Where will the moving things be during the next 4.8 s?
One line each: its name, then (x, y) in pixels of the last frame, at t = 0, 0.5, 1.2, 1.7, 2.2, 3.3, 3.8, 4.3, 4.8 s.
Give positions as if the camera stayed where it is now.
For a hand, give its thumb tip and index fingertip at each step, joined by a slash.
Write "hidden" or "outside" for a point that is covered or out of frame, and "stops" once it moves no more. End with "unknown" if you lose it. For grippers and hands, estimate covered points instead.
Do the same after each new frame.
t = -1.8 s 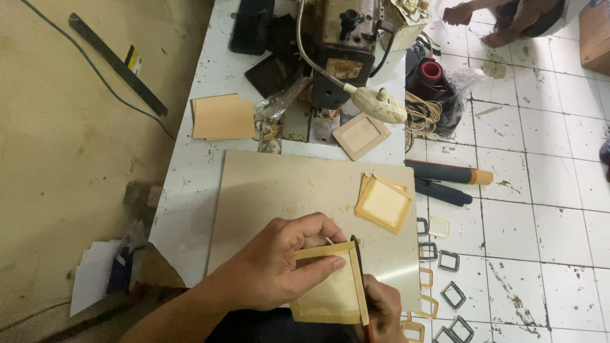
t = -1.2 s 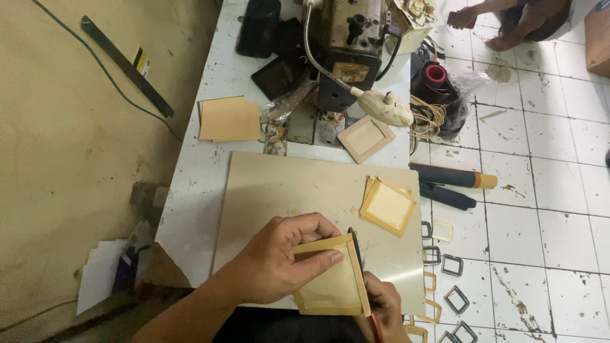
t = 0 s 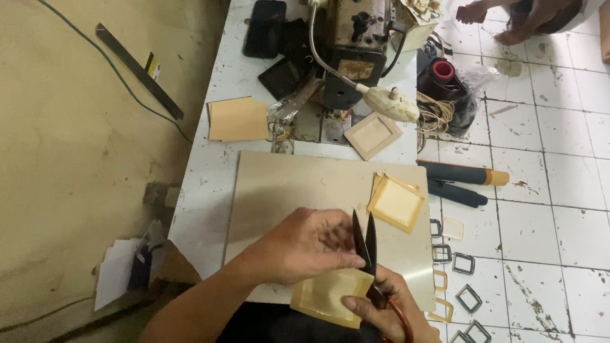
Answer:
large scissors with red handles: (376, 288) (410, 259) (415, 276) (417, 270) (417, 269) (444, 272) (412, 247) (377, 286) (376, 287)
tan leather rectangle with cream centre: (332, 294) (346, 273) (350, 265) (354, 267) (355, 266) (364, 255) (346, 248) (334, 268) (335, 270)
left hand: (359, 263)/(355, 241) (356, 249)/(356, 252) (351, 240)/(355, 245) (353, 244)/(354, 247) (354, 245)/(356, 244) (355, 237)/(355, 236) (357, 250)/(362, 230) (345, 244)/(360, 217) (347, 246)/(359, 233)
right hand: (346, 298)/(340, 279) (382, 270)/(387, 256) (427, 285)/(419, 259) (431, 284)/(421, 254) (421, 275)/(419, 256) (399, 264)/(413, 255) (372, 243)/(383, 237) (357, 288)/(356, 288) (362, 289)/(372, 298)

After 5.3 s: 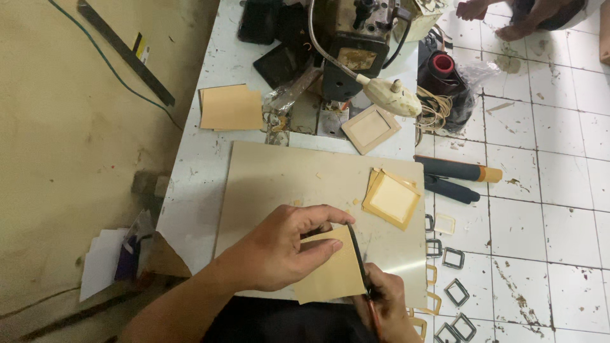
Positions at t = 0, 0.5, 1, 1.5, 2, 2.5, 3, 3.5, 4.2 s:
large scissors with red handles: (367, 284) (386, 259) (396, 266) (402, 264) (365, 278) (365, 282) (365, 283) (386, 274) (399, 243)
tan leather rectangle with cream centre: (328, 266) (228, 119) (239, 108) stops
tan leather rectangle with cream centre: (393, 198) (393, 198) (391, 198) (401, 198) (385, 220) (389, 227) (385, 219) (370, 227) (335, 271)
left hand: (339, 245)/(353, 227) (211, 96)/(212, 96) (371, 187)/(376, 171) (380, 191)/(384, 185) (351, 205)/(358, 196) (355, 218)/(360, 209) (353, 216)/(361, 209) (351, 215)/(355, 197) (348, 250)/(351, 238)
right hand: (351, 282)/(350, 285) (373, 267)/(369, 280) (382, 268)/(376, 276) (389, 268)/(380, 279) (390, 295)/(341, 295) (388, 301)/(338, 296) (377, 299)/(339, 295) (373, 290)/(366, 281) (371, 251)/(373, 244)

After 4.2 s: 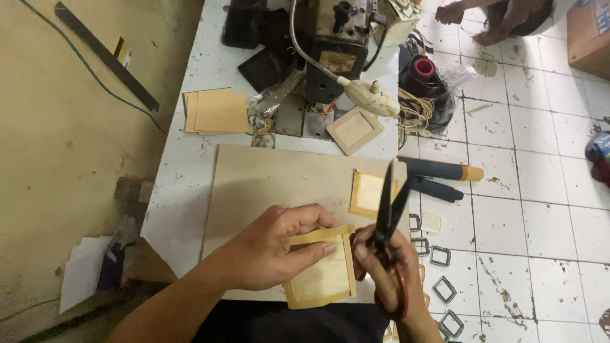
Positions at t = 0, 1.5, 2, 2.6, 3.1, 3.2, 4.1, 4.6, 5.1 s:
large scissors with red handles: (383, 240) (365, 278) (369, 271) (345, 285) (371, 273) (376, 270) (404, 263) (402, 261) (401, 256)
tan leather rectangle with cream centre: (319, 269) (323, 273) (335, 267) (321, 293) (336, 286) (344, 286) (346, 258) stops
left hand: (333, 249)/(335, 236) (334, 253)/(334, 247) (325, 253)/(317, 228) (332, 233)/(333, 229) (313, 227)/(315, 223) (318, 227)/(317, 232) (329, 232)/(334, 230) (331, 231)/(335, 231) (334, 233)/(336, 231)
right hand: (356, 249)/(358, 242) (346, 278)/(346, 280) (340, 283)/(342, 260) (337, 305)/(322, 294) (346, 292)/(339, 276) (349, 287)/(340, 268) (398, 268)/(407, 248) (415, 271)/(407, 245) (411, 266)/(404, 240)

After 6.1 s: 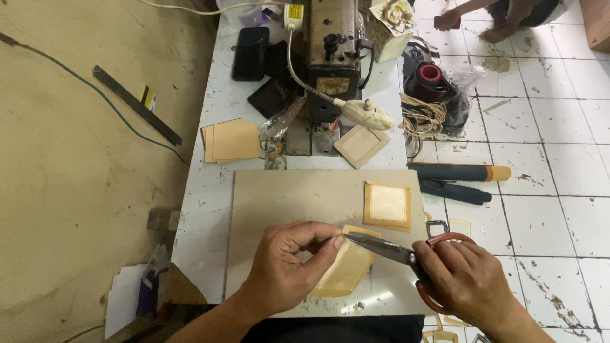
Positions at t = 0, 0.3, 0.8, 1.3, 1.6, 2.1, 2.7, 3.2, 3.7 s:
large scissors with red handles: (412, 258) (410, 256) (427, 272) (401, 246) (395, 242) (378, 293) (377, 290) (374, 291) (403, 263)
tan leather rectangle with cream centre: (345, 262) (346, 258) (353, 251) (339, 252) (331, 279) (330, 277) (328, 274) (328, 275) (244, 173)
left hand: (340, 241)/(345, 241) (340, 238)/(341, 243) (343, 237)/(345, 240) (347, 253)/(351, 231) (340, 251)/(352, 237) (338, 249)/(352, 234) (336, 249)/(347, 236) (335, 250)/(347, 238) (225, 156)/(222, 158)
right hand: (428, 265)/(418, 246) (426, 269)/(415, 248) (388, 255)/(398, 247) (364, 245)/(374, 238) (363, 253)/(370, 251) (357, 298)/(372, 304) (360, 292)/(375, 301) (357, 293)/(357, 296) (386, 271)/(385, 284)

